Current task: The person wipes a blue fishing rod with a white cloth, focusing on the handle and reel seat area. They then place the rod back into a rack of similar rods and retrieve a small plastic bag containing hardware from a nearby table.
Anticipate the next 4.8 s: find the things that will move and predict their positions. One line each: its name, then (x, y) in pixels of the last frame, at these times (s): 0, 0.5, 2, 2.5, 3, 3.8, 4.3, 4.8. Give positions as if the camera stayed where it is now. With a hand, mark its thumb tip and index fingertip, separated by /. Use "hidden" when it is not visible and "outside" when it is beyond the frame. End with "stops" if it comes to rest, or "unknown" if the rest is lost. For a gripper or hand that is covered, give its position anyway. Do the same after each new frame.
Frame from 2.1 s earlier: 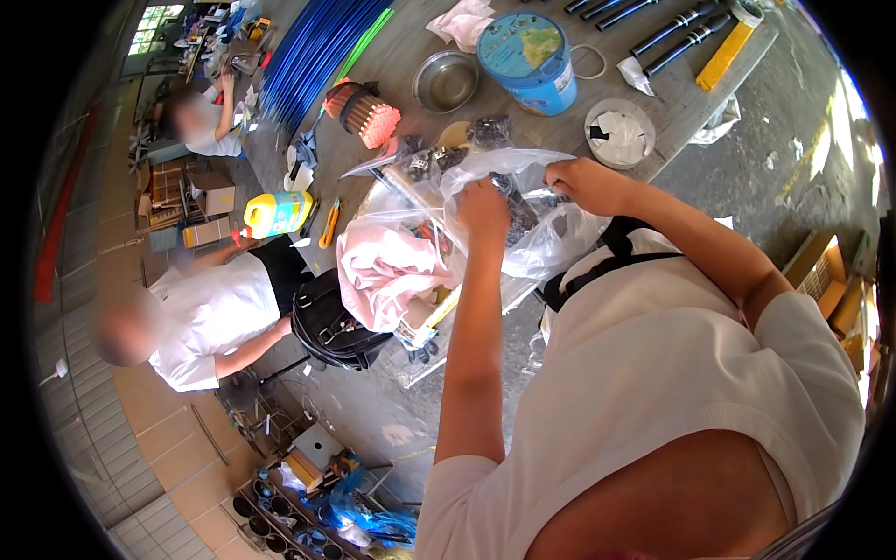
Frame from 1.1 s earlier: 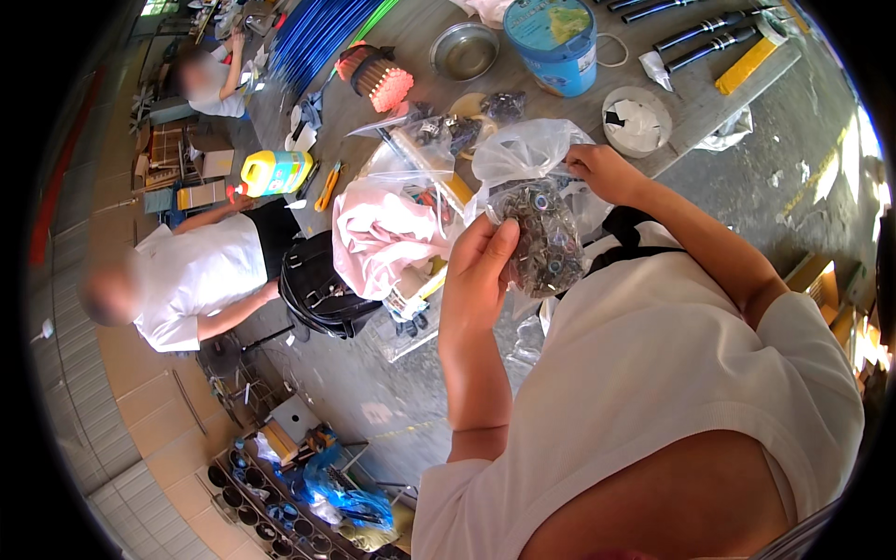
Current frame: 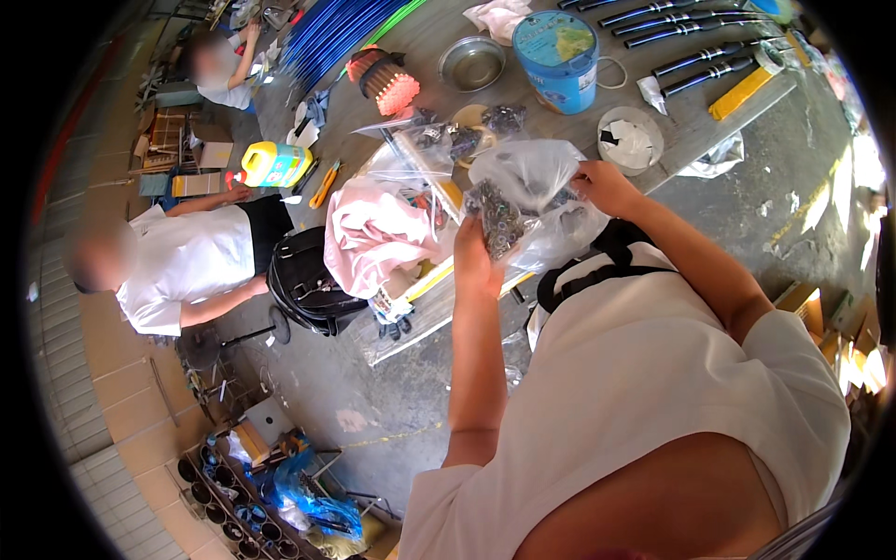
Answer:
large translucent white plastic bag: (539, 199) (525, 195) (514, 196) (514, 192) (547, 196) stops
small clear packet of rod tip guides: hidden hidden hidden hidden (580, 237) (846, 241) (850, 159) (836, 105)
small metal rod tip guide: hidden hidden hidden hidden hidden (846, 222) (855, 158) (835, 87)
left hand: (482, 208)/(492, 199) (556, 213)/(546, 208) (541, 221)/(537, 226) (530, 212)/(531, 209) (568, 218)/(573, 222) (846, 209)/(841, 217) (844, 132)/(842, 140) (819, 74)/(820, 84)
right hand: (579, 183)/(579, 185) (565, 202)/(568, 201) (547, 226)/(541, 216) (534, 226)/(532, 223) (587, 238)/(576, 220) (846, 226)/(846, 218) (856, 155)/(858, 161) unknown

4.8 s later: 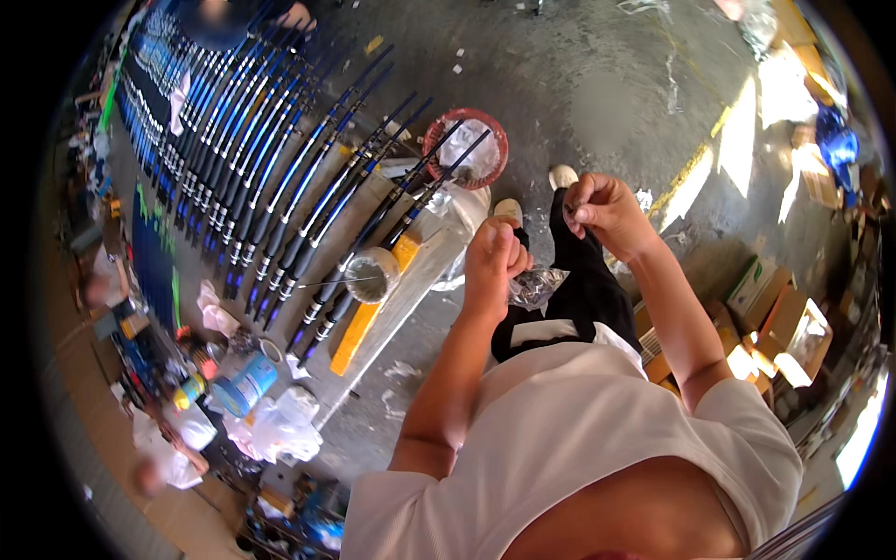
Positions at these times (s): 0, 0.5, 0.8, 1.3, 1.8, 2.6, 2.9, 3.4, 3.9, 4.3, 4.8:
small clear packet of rod tip guides: (536, 287) (526, 172) (521, 159) (519, 158) (523, 154) (547, 174) (539, 193) (514, 326) (500, 410) (504, 447) (512, 465)
small metal rod tip guide: (571, 214) (518, 125) (505, 149) (499, 150) (510, 157) (567, 184) (561, 220) (511, 309) (505, 400) (514, 444) hidden
left hand: (505, 221)/(515, 231) (452, 162)/(487, 184) (449, 156)/(484, 178) (454, 162)/(486, 178) (458, 159)/(491, 177) (491, 190)/(522, 207) (491, 217)/(514, 223) (493, 328)/(478, 329) (497, 403)/(475, 403) (493, 436)/(489, 438) (488, 463)/(493, 460)
right hand: (573, 213)/(583, 207) (526, 124)/(524, 126) (511, 151)/(510, 143) (504, 145)/(499, 151) (513, 154)/(505, 155) (571, 176)/(564, 179) (573, 205)/(565, 200) (522, 303)/(514, 298) (516, 409)/(517, 384) (525, 452)/(529, 434) (521, 459)/(514, 462)

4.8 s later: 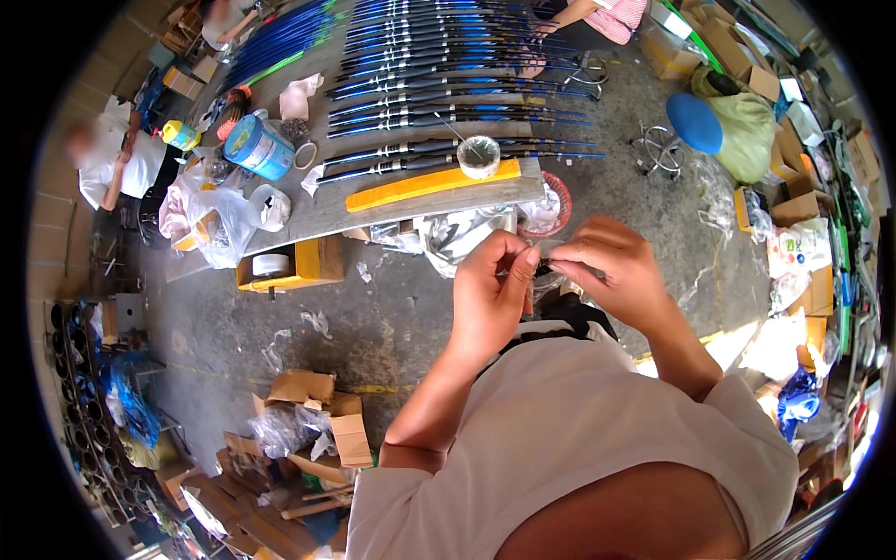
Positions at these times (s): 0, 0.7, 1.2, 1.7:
small clear packet of rod tip guides: (546, 276) (559, 290) (596, 303) (603, 304)
left hand: (534, 251)/(528, 264) (546, 277)/(544, 271) outside/(606, 506) (525, 540)/(702, 413)
right hand: (561, 271)/(565, 256) (570, 284)/(585, 283) (602, 267)/(602, 280) (611, 276)/(611, 291)

